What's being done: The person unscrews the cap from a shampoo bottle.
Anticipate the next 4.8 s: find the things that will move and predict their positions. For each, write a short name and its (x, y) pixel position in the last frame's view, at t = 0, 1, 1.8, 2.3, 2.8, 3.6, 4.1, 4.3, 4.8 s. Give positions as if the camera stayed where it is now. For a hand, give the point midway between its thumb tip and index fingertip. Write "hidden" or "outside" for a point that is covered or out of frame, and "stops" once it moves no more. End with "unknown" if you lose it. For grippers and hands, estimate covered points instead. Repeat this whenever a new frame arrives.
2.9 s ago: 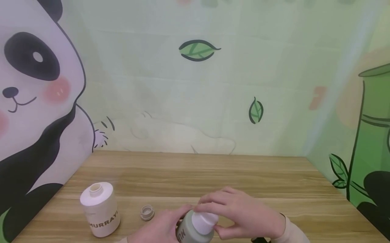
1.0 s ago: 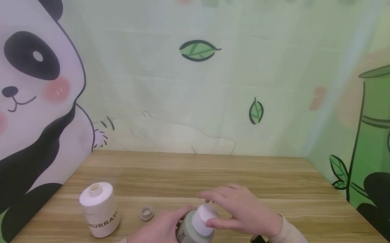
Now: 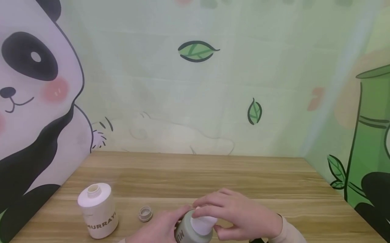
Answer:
grey-green shampoo bottle: (191, 233) (191, 233) (192, 232) (193, 230) (195, 229) (225, 222) (247, 214) (253, 211) (261, 206)
white bottle cap: (204, 221) (204, 218) (209, 219) (218, 210) (224, 201) (264, 192) (282, 197) (288, 197) (299, 201)
left hand: (196, 221) (197, 224) (196, 223) (196, 223) (198, 222) (227, 213) (248, 201) (254, 198) (262, 192)
right hand: (201, 214) (193, 211) (201, 216) (209, 204) (216, 198) (253, 188) (269, 189) (275, 190) (284, 194)

